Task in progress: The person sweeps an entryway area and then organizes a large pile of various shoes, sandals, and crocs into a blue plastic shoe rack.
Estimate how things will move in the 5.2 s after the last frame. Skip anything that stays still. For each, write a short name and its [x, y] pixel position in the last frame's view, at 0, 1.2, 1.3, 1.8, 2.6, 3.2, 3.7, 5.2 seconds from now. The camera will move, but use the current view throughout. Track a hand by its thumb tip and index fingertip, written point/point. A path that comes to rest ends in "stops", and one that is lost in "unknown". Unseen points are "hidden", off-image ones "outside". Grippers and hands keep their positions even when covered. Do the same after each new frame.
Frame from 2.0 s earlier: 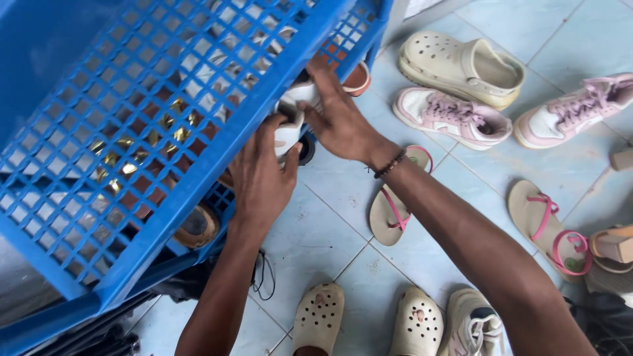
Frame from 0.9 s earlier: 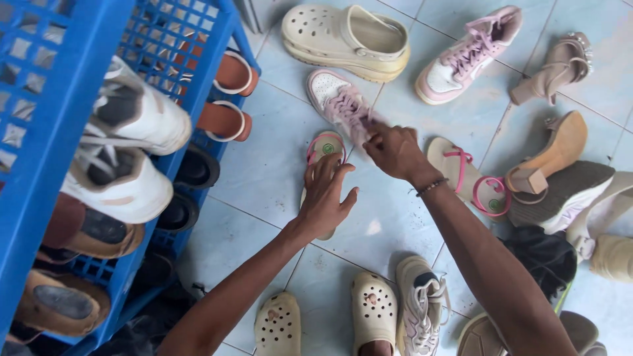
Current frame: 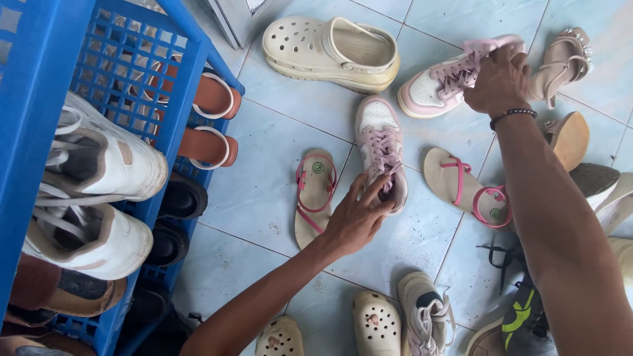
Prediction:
pink and white sneaker: [381, 153] [382, 164] [382, 165] [382, 165] [382, 165] [390, 157] [309, 125] [141, 45]
pink and white sneaker: [457, 79] [387, 206] [351, 213] [230, 154] [115, 112] [149, 85] [151, 93] [159, 108]
left hand: [379, 219]/[390, 205] [354, 249]/[351, 215] [341, 250]/[338, 212] [253, 201]/[244, 160] [184, 162]/[132, 127] [188, 149]/[148, 69] [196, 162]/[141, 75] [181, 137]/[138, 87]
right hand: [465, 93]/[484, 57] [405, 220]/[409, 232] [378, 232]/[385, 244] [288, 242]/[293, 196] [167, 135]/[114, 71] [379, 225]/[396, 196] [358, 188]/[365, 148] [173, 88]/[195, 7]

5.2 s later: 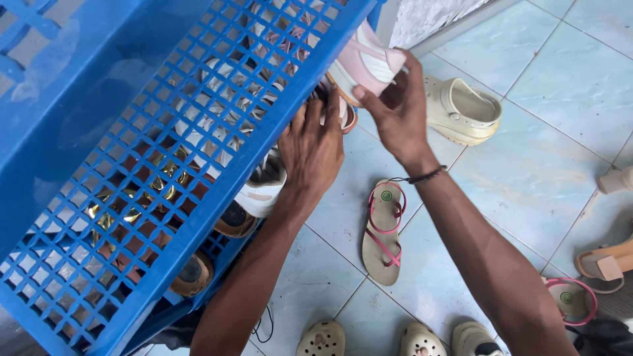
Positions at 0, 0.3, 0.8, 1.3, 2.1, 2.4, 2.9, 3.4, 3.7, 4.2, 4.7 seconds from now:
beige sandal with pink straps: [384, 232] [384, 232] [384, 232] [384, 232] [391, 247] [364, 223] [415, 221] [403, 221] [398, 220] [417, 257] [504, 132]
beige sandal with pink straps: [564, 299] [564, 299] [564, 299] [564, 299] [506, 274] [475, 264] [441, 282] [394, 266] [383, 265] [396, 265] [369, 289]
left hand: [333, 129]/[332, 87] [334, 129]/[333, 88] [341, 119]/[337, 86] [400, 206]/[406, 184] [382, 228]/[395, 228] [376, 208]/[387, 210] [399, 220]/[420, 212] [363, 234]/[358, 220] [352, 259]/[336, 252] [330, 242]/[336, 246] [433, 286]/[339, 182]
right hand: [356, 92]/[390, 48] [352, 82]/[376, 33] [341, 77]/[367, 42] [459, 187]/[459, 177] [512, 291]/[515, 285] [490, 285]/[487, 275] [473, 296]/[469, 296] [419, 261]/[418, 239] [405, 258]/[403, 224] [437, 263]/[425, 246] [501, 143]/[501, 130]

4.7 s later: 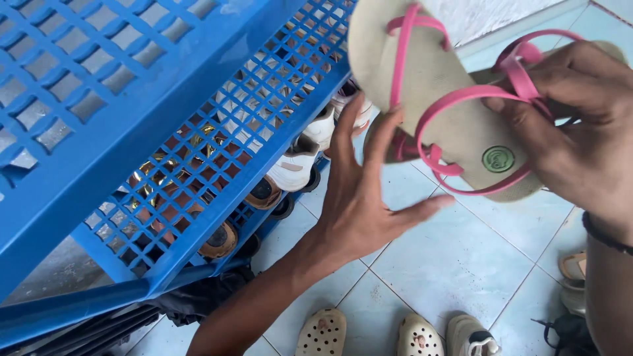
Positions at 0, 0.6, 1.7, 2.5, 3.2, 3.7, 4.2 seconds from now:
beige sandal with pink straps: [504, 89] [487, 53] outside [391, 5] [384, 19] [388, 4] [388, 4]
beige sandal with pink straps: [445, 104] [406, 78] [326, 69] [322, 41] [327, 37] [354, 28] hidden
left hand: [448, 207]/[388, 113] [462, 194]/[402, 49] [381, 138]/[325, 38] [349, 91]/[316, 44] [337, 84]/[305, 68] [346, 72]/[314, 29] [508, 211]/[518, 193]
right hand: [501, 102]/[502, 90] [447, 50]/[457, 40] outside unknown

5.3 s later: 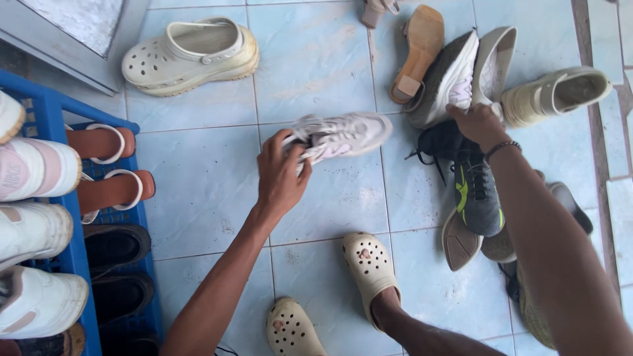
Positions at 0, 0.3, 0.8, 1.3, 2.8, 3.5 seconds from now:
white running shoe with navy collar: [336, 138] [289, 154] [235, 217] outside outside outside
white running shoe with navy collar: [447, 81] [447, 76] [382, 41] [31, 192] outside hidden
left hand: [307, 164]/[302, 154] [276, 185]/[267, 179] [260, 229]/[248, 225] outside outside [241, 136]/[221, 110]
right hand: [447, 108]/[470, 110] [431, 101]/[472, 79] [400, 70]/[397, 47] [126, 228]/[72, 238] outside [262, 128]/[265, 110]

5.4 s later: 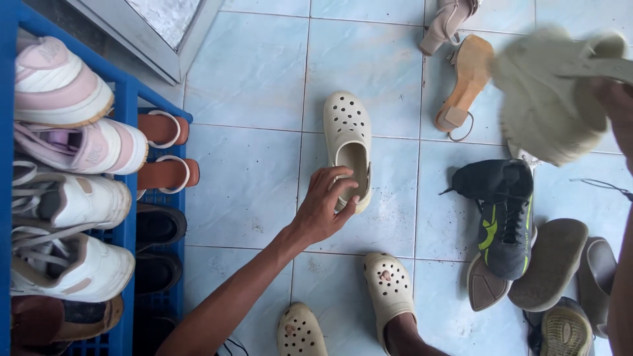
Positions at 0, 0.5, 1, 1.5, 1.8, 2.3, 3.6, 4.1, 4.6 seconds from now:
cream platform clog: [348, 150] [340, 143] [340, 143] [344, 148] [338, 135] hidden hidden hidden hidden
cream platform clog: hidden [272, 157] [291, 174] [298, 179] [288, 191] hidden hidden hidden hidden
left hand: [355, 201]/[353, 185] [281, 184]/[265, 174] [283, 184]/[283, 178] [311, 211]/[288, 185] [300, 226]/[274, 192] unknown

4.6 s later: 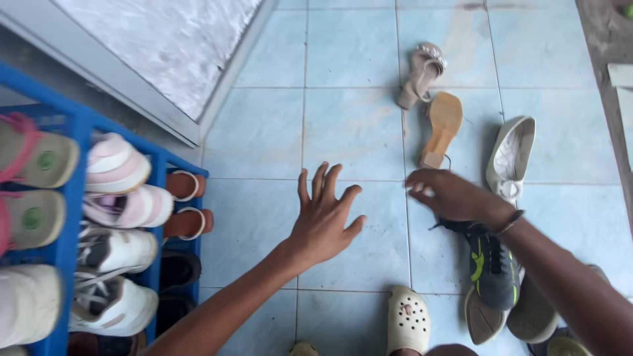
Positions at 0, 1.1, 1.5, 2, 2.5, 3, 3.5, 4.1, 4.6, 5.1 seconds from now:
white pointed flat with buckle: [510, 158] [472, 130] [417, 212] [403, 218] [361, 183] [352, 202] [356, 189] [372, 183] [376, 189] [328, 178]
white pointed flat with buckle: [485, 316] [485, 316] [485, 316] [487, 300] [612, 293] [357, 181] [332, 172] [342, 180] [348, 196] [311, 201]
left hand: [362, 219]/[357, 190] [403, 174]/[409, 134] [376, 223]/[392, 193] [377, 236]/[387, 196] [359, 211]/[339, 175] [324, 207]/[325, 187] [313, 205]/[311, 199] [335, 199]/[320, 191] [342, 221]/[334, 214] [304, 217]/[315, 212]
right hand: [411, 195]/[408, 187] [487, 172]/[479, 162] [432, 233]/[426, 220] [482, 319]/[507, 322] [566, 328]/[576, 330] [399, 186]/[389, 176] [355, 221]/[365, 196] [341, 233]/[342, 206] [348, 255]/[345, 232] [339, 245]/[338, 231]

